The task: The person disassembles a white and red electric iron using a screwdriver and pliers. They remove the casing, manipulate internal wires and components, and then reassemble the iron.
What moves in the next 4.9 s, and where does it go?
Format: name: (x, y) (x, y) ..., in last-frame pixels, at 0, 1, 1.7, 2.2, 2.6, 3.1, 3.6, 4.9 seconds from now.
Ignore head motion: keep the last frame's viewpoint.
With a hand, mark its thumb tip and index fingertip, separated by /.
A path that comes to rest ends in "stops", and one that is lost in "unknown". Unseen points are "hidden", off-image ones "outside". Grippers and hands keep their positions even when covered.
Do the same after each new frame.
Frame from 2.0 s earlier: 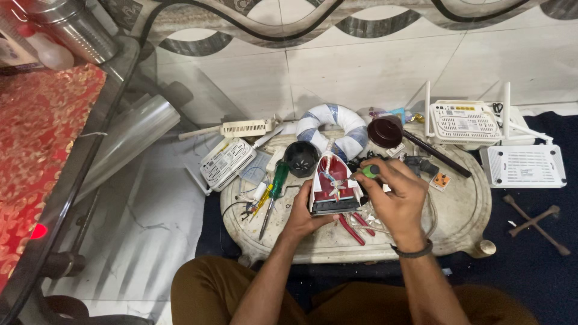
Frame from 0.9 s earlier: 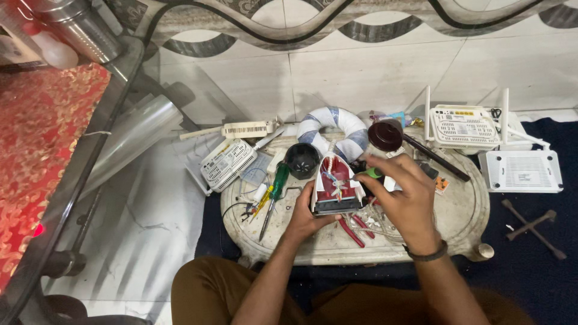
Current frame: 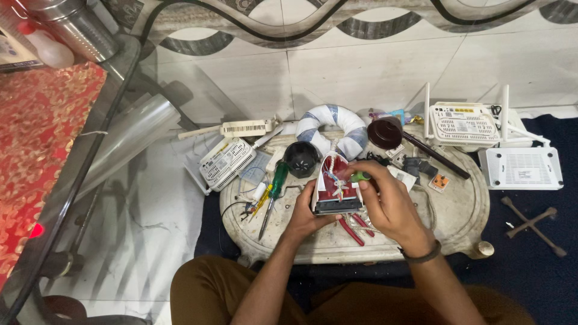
right hand: (360, 180)/(351, 166) (358, 179)/(358, 168) (361, 180)/(362, 161) (356, 186)/(360, 170) (367, 176)/(360, 161) (359, 181)/(357, 170) (356, 186)/(361, 165) (362, 175)/(358, 162)

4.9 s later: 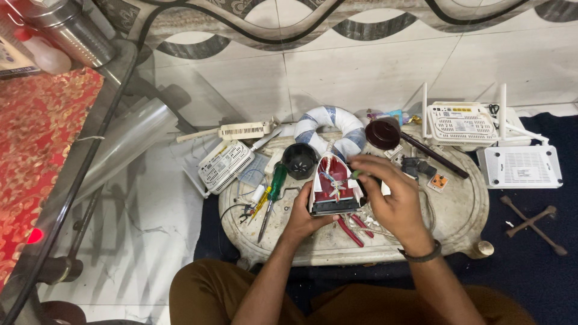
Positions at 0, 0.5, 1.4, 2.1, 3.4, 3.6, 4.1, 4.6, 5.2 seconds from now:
white and red electric iron: (334, 186) (335, 186) (329, 184) (333, 186) (328, 180) (324, 177) (313, 176) stops
light green handled screwdriver: (357, 175) (361, 176) (360, 172) (360, 173) (381, 170) (380, 172) (349, 190) (326, 212) (331, 230)
left hand: (339, 218)/(326, 182) (340, 219)/(327, 182) (336, 216)/(322, 180) (339, 219)/(326, 181) (337, 209)/(320, 178) (333, 204)/(315, 175) (324, 196)/(303, 170) stops
right hand: (360, 176)/(356, 163) (355, 180)/(361, 163) (364, 174)/(365, 154) (360, 181)/(361, 155) (386, 170)/(399, 152) (384, 172)/(399, 155) (347, 197)/(346, 182) (321, 222)/(322, 207) (316, 239)/(313, 234)

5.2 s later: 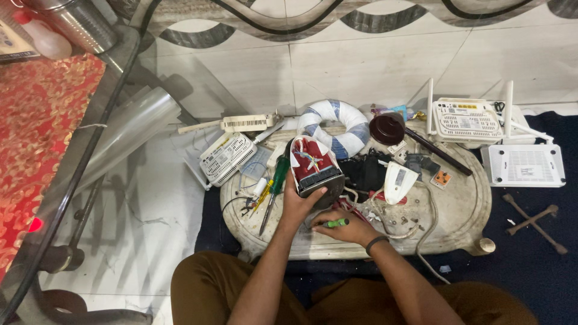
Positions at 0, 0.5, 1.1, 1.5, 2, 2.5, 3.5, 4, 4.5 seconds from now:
white and red electric iron: (315, 172) (317, 171) (318, 171) (321, 171) (321, 171) (325, 170) (321, 171) (325, 170) (333, 170)
light green handled screwdriver: (331, 224) (333, 223) (342, 215) (376, 195) (363, 204) (362, 203) (342, 230) (344, 226) (360, 220)
left hand: (325, 189)/(305, 163) (326, 190)/(304, 163) (327, 191)/(308, 164) (329, 193)/(310, 165) (332, 198)/(310, 167) (314, 200)/(309, 164) (298, 180)/(307, 163) (306, 182)/(308, 165) (313, 182)/(313, 164)
right hand: (316, 232)/(314, 227) (320, 228)/(314, 232) (323, 219)/(319, 223) (344, 200)/(341, 207) (336, 187)/(337, 164) (334, 190)/(337, 164) (332, 202)/(336, 179) (335, 202)/(341, 180) (342, 201)/(346, 178)

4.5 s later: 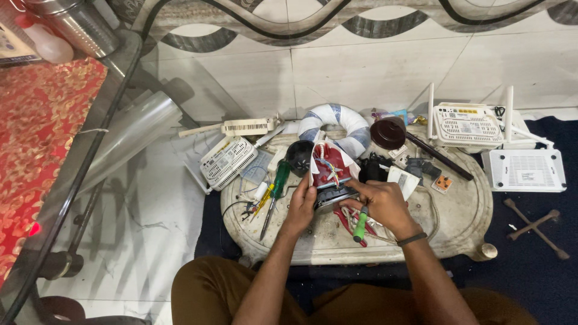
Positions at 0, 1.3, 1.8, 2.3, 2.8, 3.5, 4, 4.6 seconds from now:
white and red electric iron: (333, 174) (326, 175) (325, 174) (327, 174) (330, 174) (333, 184) (330, 189) (332, 202)
light green handled screwdriver: (361, 224) (374, 223) (383, 217) (387, 215) (382, 216) (371, 214) (358, 239) (350, 247)
left hand: (314, 187)/(314, 168) (305, 184)/(306, 167) (303, 185)/(306, 168) (306, 184)/(307, 168) (315, 195)/(309, 166) (333, 216)/(322, 176) (323, 217)/(317, 173) (302, 219)/(318, 189)
right hand: (343, 206)/(346, 182) (346, 202)/(344, 178) (346, 208)/(343, 189) (348, 205)/(345, 186) (349, 200)/(349, 180) (346, 216)/(344, 190) (340, 220)/(340, 182) (348, 224)/(348, 193)

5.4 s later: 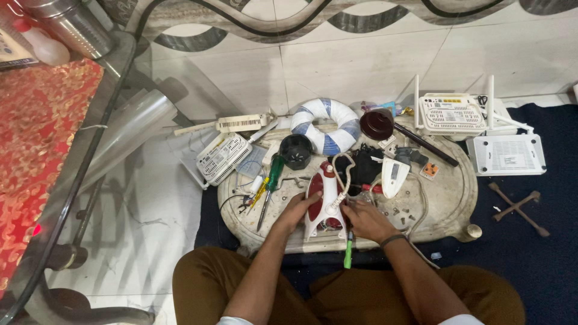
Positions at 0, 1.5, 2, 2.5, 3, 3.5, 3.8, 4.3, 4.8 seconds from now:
light green handled screwdriver: (349, 250) (369, 171) (341, 167) (340, 163) (344, 157) (334, 161) (338, 160) (345, 154) (347, 157)
left hand: (320, 193)/(319, 195) (327, 204)/(312, 176) (329, 212)/(315, 177) (315, 197)/(319, 173) (319, 186)/(317, 174) (321, 182)/(317, 169) stops
right hand: (350, 220)/(342, 204) (354, 166)/(347, 160) (328, 186)/(338, 174) (329, 187)/(337, 170) (331, 184)/(335, 170) (326, 186)/(326, 163) (324, 182)/(328, 170) (332, 177)/(334, 169) (331, 178)/(333, 168)

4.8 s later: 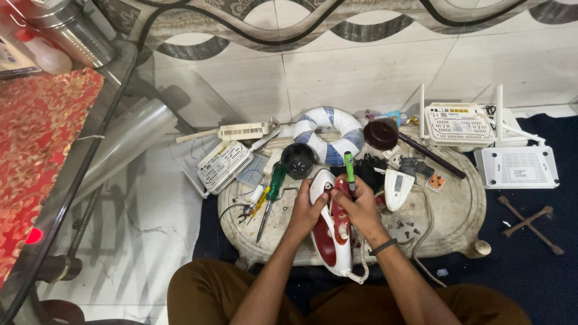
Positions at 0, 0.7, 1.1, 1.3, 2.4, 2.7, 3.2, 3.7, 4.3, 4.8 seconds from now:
light green handled screwdriver: (350, 171) (347, 172) (348, 171) (348, 171) (348, 169) (344, 171) (341, 168) (375, 176) (369, 193) (350, 193)
right hand: (333, 192)/(335, 182) (333, 195)/(336, 182) (333, 195)/(336, 182) (333, 195)/(336, 182) (332, 191)/(335, 182) (331, 192)/(333, 183) (346, 183)/(343, 175) (359, 183)/(356, 180) (341, 188)/(348, 193) (336, 197)/(337, 191)

